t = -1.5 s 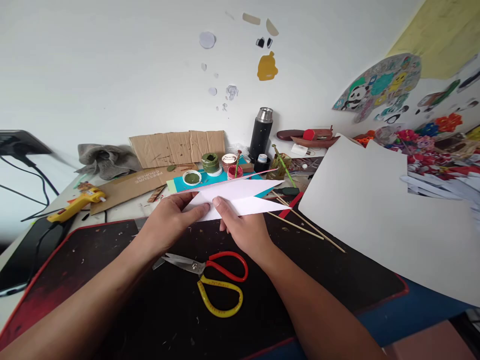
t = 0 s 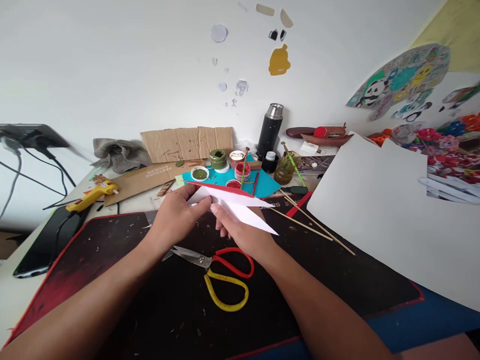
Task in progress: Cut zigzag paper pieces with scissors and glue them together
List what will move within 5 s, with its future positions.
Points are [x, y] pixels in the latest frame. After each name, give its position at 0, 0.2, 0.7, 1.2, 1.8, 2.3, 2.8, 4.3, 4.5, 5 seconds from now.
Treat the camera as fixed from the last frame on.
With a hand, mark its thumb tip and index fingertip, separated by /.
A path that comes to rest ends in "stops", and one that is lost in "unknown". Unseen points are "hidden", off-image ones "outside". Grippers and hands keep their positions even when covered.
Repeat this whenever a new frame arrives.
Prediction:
red and white folded zigzag paper: [232, 205] [228, 208] [236, 202] [238, 200] [230, 209] [236, 197] [241, 189] [205, 216] [211, 213] [213, 210]
left hand: [213, 196]/[211, 196] [211, 198]/[212, 198] [213, 190]/[211, 189] [212, 186]/[206, 194] [206, 188]/[206, 197] [212, 183]/[208, 188] [214, 186]/[213, 190] [198, 176]/[196, 183] [198, 172]/[200, 180] [205, 177]/[208, 175]
right hand: [210, 203]/[219, 225] [208, 208]/[217, 222] [214, 199]/[221, 226] [213, 199]/[218, 219] [208, 210]/[206, 200] [213, 200]/[219, 221] [227, 187]/[219, 213] [215, 197]/[213, 195] [215, 194]/[214, 191] [220, 193]/[218, 189]

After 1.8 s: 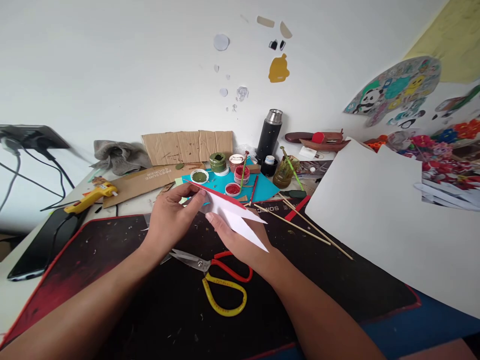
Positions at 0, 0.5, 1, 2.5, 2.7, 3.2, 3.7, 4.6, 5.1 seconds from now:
red and white folded zigzag paper: [229, 212] [236, 200] [241, 193] [205, 219] [211, 216] [212, 213] [209, 221] [207, 224] [207, 226]
left hand: [206, 191]/[205, 200] [212, 187]/[207, 191] [214, 190]/[213, 193] [198, 179]/[196, 186] [199, 176]/[200, 184] [206, 181]/[208, 179] [210, 185]/[210, 187] [215, 191]/[214, 186] [214, 190]/[213, 187]
right hand: [208, 213]/[206, 203] [213, 203]/[218, 224] [227, 191]/[219, 216] [215, 200]/[212, 198] [215, 197]/[214, 194] [220, 196]/[217, 192] [223, 192]/[219, 192] [219, 199]/[217, 197] [216, 200]/[214, 198]

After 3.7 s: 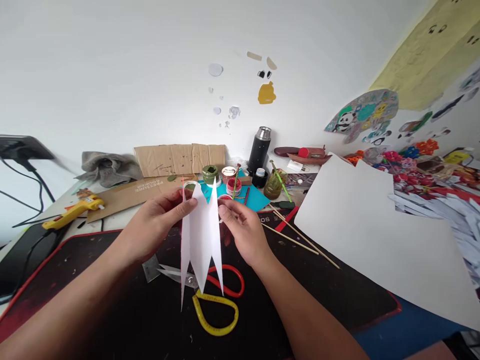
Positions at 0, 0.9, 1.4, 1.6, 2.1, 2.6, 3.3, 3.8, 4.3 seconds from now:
red and white folded zigzag paper: [201, 234] [199, 237] [199, 239] [198, 240] [197, 242] [197, 240] [199, 243] [191, 240] [193, 236]
left hand: [203, 199]/[203, 200] [207, 204]/[206, 199] [207, 203]/[206, 200] [206, 203]/[203, 200] [207, 204]/[202, 201] [207, 207]/[201, 203] [211, 204]/[205, 205] [204, 203]/[197, 200] [204, 199]/[197, 200]
right hand: [215, 205]/[211, 204] [211, 212]/[210, 210] [209, 213]/[207, 211] [208, 214]/[205, 210] [207, 214]/[204, 209] [210, 210]/[207, 209] [206, 211]/[206, 207] [220, 202]/[214, 202] [290, 169]/[282, 174]

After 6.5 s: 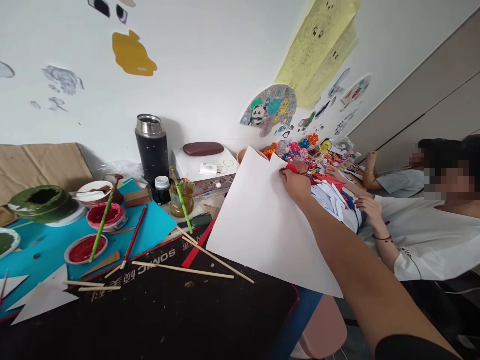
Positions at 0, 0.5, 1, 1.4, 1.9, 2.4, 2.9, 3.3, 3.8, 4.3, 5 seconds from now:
large white paper sheet: [266, 222] [274, 221] [278, 225] stops
right hand: [283, 176]/[284, 174] [289, 175]/[289, 172] [162, 241]/[156, 239] outside/[31, 300] outside/[11, 326] outside outside outside outside outside outside

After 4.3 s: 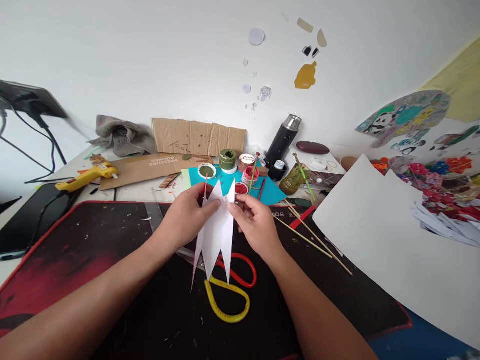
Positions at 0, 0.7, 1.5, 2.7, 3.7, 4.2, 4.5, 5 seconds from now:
right hand: [225, 204]/[228, 202] [224, 207]/[222, 204] [224, 208]/[221, 206] [229, 207]/[227, 205] [226, 209]/[223, 207] stops

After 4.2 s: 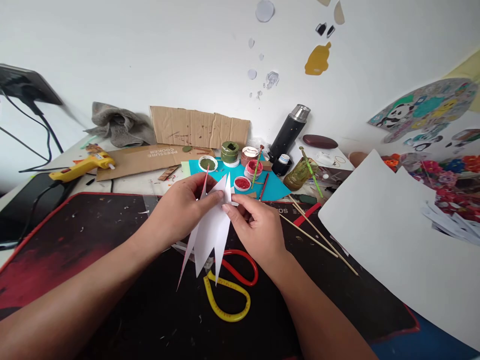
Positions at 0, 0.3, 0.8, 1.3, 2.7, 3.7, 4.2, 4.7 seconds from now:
red and white folded zigzag paper: [210, 228] [210, 228] [209, 229] [208, 229] [204, 231] [205, 238] [208, 236] [206, 239]
left hand: [226, 191]/[219, 195] [225, 191]/[217, 195] [227, 188]/[217, 194] [227, 188]/[218, 195] [233, 192]/[216, 197] [225, 187]/[220, 194] [230, 192]/[220, 194] [238, 211]/[222, 203]
right hand: [226, 204]/[223, 202] [225, 204]/[222, 201] [225, 204]/[221, 203] [225, 205]/[220, 206] [223, 206]/[220, 203] [229, 199]/[224, 206] [228, 201]/[225, 207] [245, 186]/[238, 196]

